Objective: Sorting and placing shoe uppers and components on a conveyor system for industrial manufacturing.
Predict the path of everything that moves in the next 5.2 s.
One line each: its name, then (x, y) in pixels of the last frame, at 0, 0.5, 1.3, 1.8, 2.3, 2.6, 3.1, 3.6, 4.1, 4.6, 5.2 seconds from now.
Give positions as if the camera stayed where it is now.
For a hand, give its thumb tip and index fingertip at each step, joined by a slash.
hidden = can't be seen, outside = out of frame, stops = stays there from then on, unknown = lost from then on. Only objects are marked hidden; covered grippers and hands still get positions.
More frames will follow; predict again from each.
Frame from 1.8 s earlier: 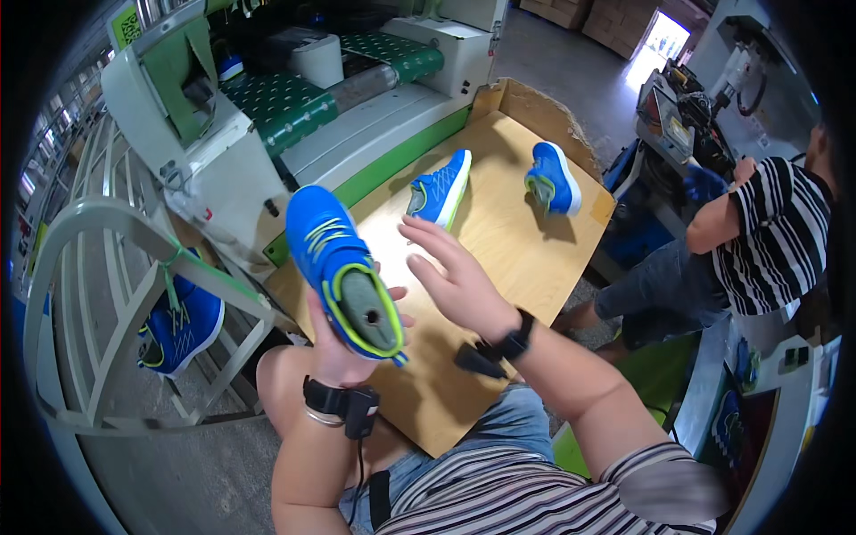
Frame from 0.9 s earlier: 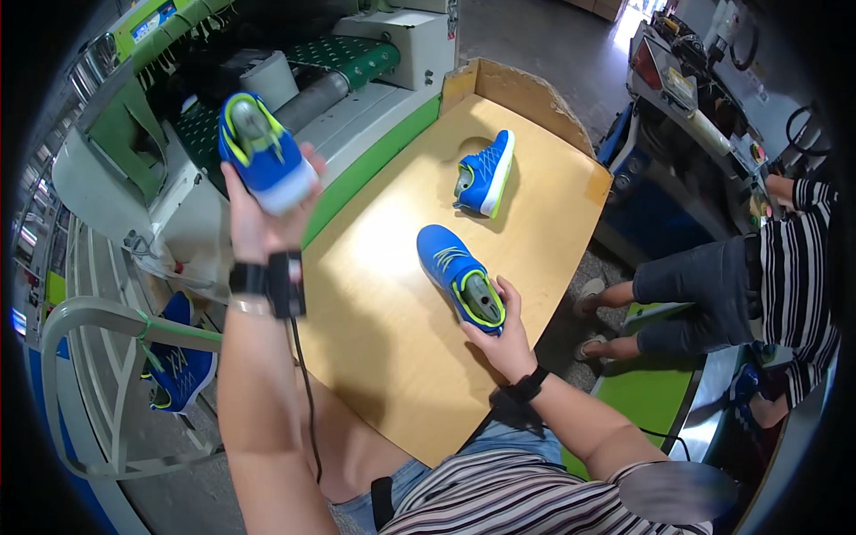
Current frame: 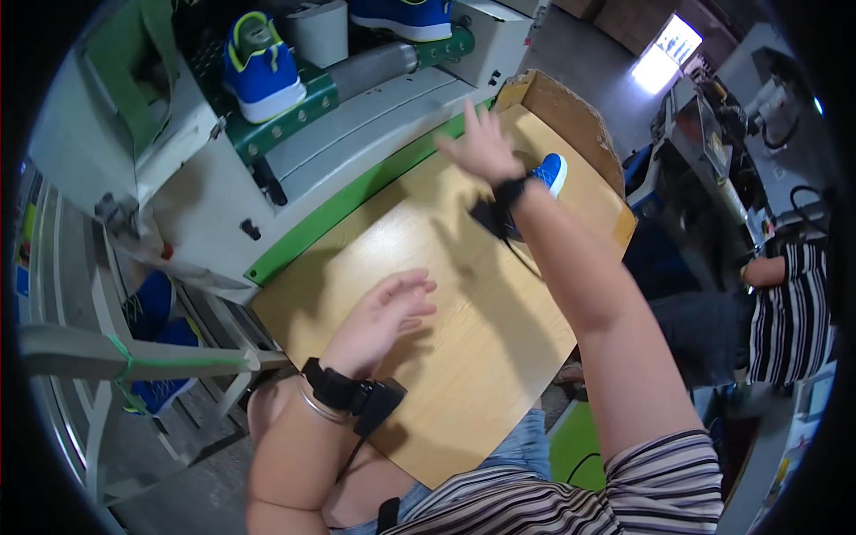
blue sneaker with lime trim: (546, 177) (556, 245) (456, 350) (460, 346) (463, 342) (468, 337) (465, 341) (454, 341) (459, 355) (459, 355) (462, 378)
blue sneaker with lime trim: hidden hidden hidden (472, 248) (472, 248) (472, 248) (472, 248) (472, 248) (470, 252) (501, 276) (478, 321)
left hand: (419, 287)/(425, 276) (358, 417)/(358, 381) (276, 377)/(243, 356) (275, 377)/(235, 354) (295, 410)/(294, 405) (308, 409)/(300, 401) (267, 435)/(264, 427) (376, 364)/(380, 346) (404, 282)/(405, 271) (425, 292)/(425, 282) (475, 304)/(452, 275)
right hand: (438, 142)/(471, 99) (562, 257)/(577, 226) (509, 355)/(523, 314) (507, 353)/(520, 312) (506, 356)/(518, 316) (508, 356)/(521, 315) (498, 362)/(510, 321) (476, 374)/(491, 327) (507, 251)/(508, 223) (504, 264)/(497, 274) (494, 347)/(496, 294)

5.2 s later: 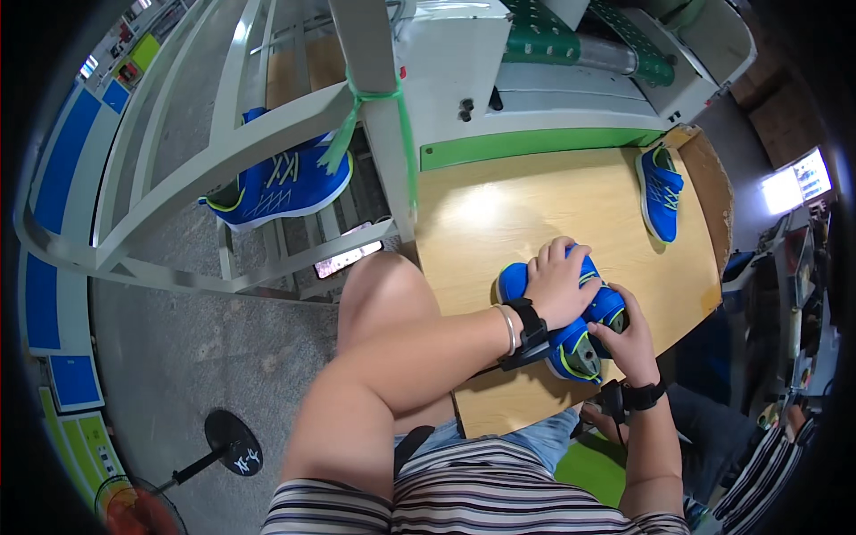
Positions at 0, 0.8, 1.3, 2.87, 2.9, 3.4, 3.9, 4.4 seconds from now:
blue sneaker with lime trim: (559, 337) (541, 335) stops
blue sneaker with lime trim: (597, 294) (583, 314) stops
blue sneaker with lime trim: (659, 193) (635, 225) (638, 276) (620, 302) (616, 304) (616, 304) (616, 304) (625, 310)
blue sneaker with lime trim: hidden hidden hidden (695, 181) (695, 181) (674, 166) (687, 286) (732, 163)
left hand: (596, 282)/(586, 250) (584, 297)/(581, 276) (601, 342)/(620, 293) (595, 287)/(603, 255) (595, 264)/(600, 238) (574, 237)/(576, 226) (564, 207)/(569, 203) (635, 117)/(665, 166)
right hand: (591, 327)/(611, 285) (634, 263)/(646, 243) (648, 268)/(659, 258) (623, 309)/(627, 289) (630, 302)/(628, 287) (614, 188)/(663, 163) (665, 295)/(669, 285) (627, 340)/(655, 307)

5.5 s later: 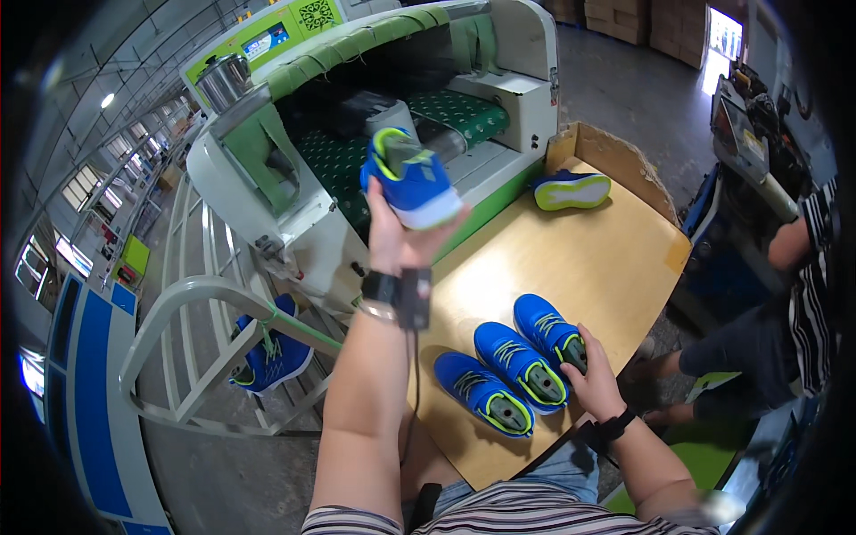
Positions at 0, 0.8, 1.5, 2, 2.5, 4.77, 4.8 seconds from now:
blue sneaker with lime trim: (551, 334) (538, 199) (421, 99) (421, 99) (421, 99) hidden hidden
blue sneaker with lime trim: (408, 179) (332, 174) (332, 174) (332, 174) (332, 174) hidden hidden
blue sneaker with lime trim: (572, 190) (572, 190) (572, 190) (547, 243) (517, 243) (321, 154) (321, 154)
left hand: (368, 178)/(427, 170) (366, 253)/(390, 228) (426, 278)/(447, 264) (456, 279)/(470, 268) (462, 276)/(473, 271) (409, 257)/(431, 229) (412, 257)/(434, 229)
right hand: (567, 368)/(583, 326) (580, 210)/(594, 181) (548, 215)/(560, 194) (549, 242)/(545, 232) (539, 248)/(547, 214) (570, 199)/(572, 200) (579, 199)/(576, 202)

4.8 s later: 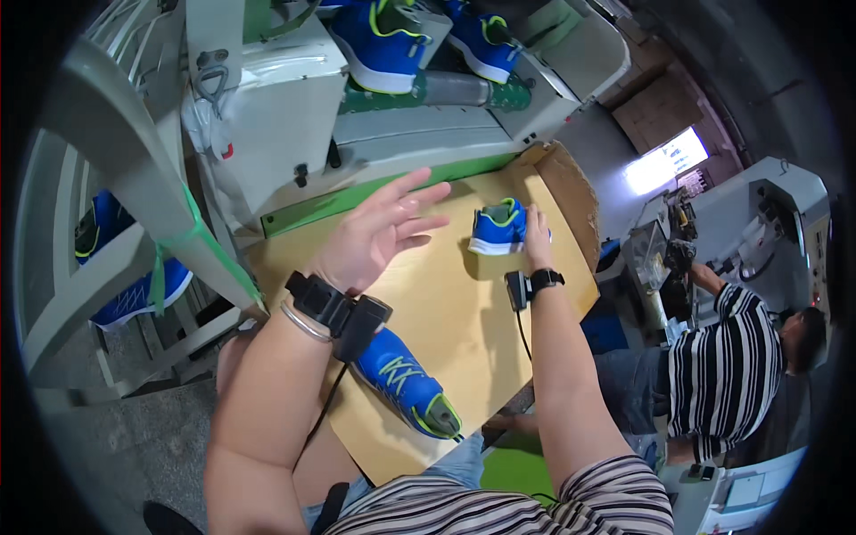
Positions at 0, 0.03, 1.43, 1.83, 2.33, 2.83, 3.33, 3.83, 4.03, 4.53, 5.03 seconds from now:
blue sneaker with lime trim: (499, 227) (499, 236) (426, 375) stops
blue sneaker with lime trim: hidden hidden (467, 204) (476, 214) (472, 340) (457, 314) (466, 327) (469, 325) stops
left hand: (403, 198)/(423, 172) (406, 198)/(426, 173) (405, 226)/(419, 202) (433, 227)/(443, 208) (433, 246)/(449, 228) (468, 367)/(479, 362) (472, 371)/(481, 366) (475, 376)/(485, 369) (476, 377)/(485, 370) (478, 382)/(492, 378) unknown
right hand: (525, 206)/(520, 205) (535, 211)/(525, 210) (450, 235)/(475, 193) (478, 216)/(491, 190) (487, 372)/(487, 336) (454, 336)/(468, 313) (459, 342)/(479, 319) (462, 343)/(482, 322) (462, 342)/(481, 321) (463, 347)/(485, 324) (467, 347)/(490, 327)

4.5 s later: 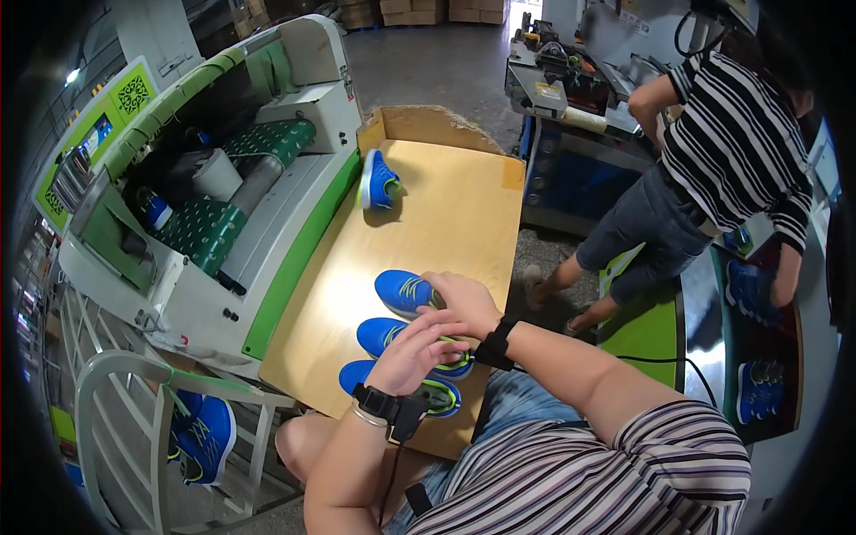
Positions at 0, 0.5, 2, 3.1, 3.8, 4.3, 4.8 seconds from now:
blue sneaker with lime trim: (412, 294) (412, 292) (403, 321) stops
blue sneaker with lime trim: (380, 182) (380, 182) (382, 197) (410, 276) (420, 284) stops
blue sneaker with lime trim: hidden hidden hidden (345, 234) (345, 234) (344, 225) (333, 264)
right hand: (423, 310)/(427, 279) (424, 308)/(429, 279) (392, 223)/(409, 183) (431, 300)/(432, 265) (398, 272)/(395, 242) (357, 259)/(337, 239) (395, 322)/(378, 274)

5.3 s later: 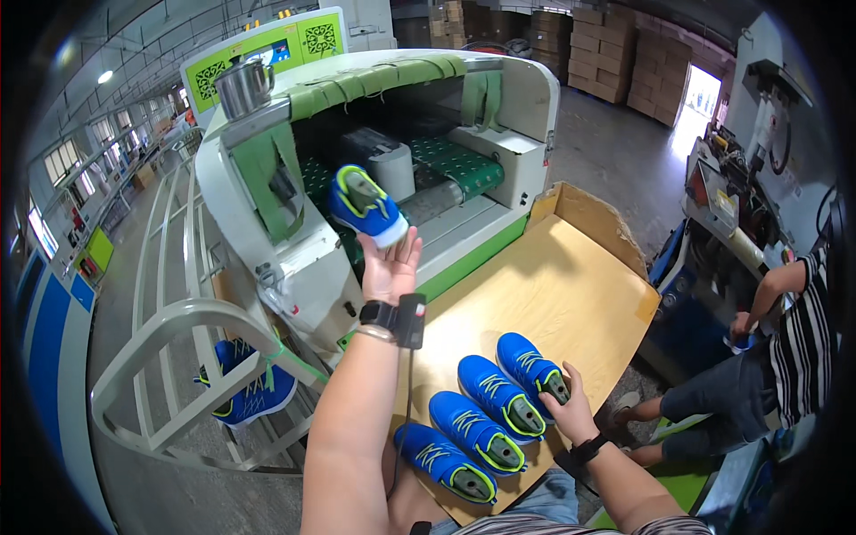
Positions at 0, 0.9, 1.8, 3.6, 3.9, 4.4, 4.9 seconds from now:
blue sneaker with lime trim: (502, 397) (502, 397) (502, 397) (502, 397) (507, 392) (461, 155) (430, 172)
blue sneaker with lime trim: (534, 370) (496, 161) (414, 168) (414, 168) (414, 168) (414, 168) hidden
blue sneaker with lime trim: (368, 206) (317, 206) stops
blue sneaker with lime trim: hidden (459, 290) (503, 301) (374, 225) (359, 215) stops
blue sneaker with lime trim: hidden hidden (493, 289) (493, 289) (493, 289) (493, 289) (522, 294)
left hand: (359, 230)/(391, 222) (416, 325)/(426, 315) (429, 326)/(436, 320) (374, 296)/(395, 262) (369, 298)/(388, 261) (391, 308)/(411, 277) (397, 309)/(417, 281)
right hand: (543, 395)/(562, 369) (541, 166)/(549, 146) (511, 297)/(531, 288) (441, 305)/(454, 254) (528, 419)/(540, 386) (492, 152)/(506, 127) (531, 261)/(537, 268)

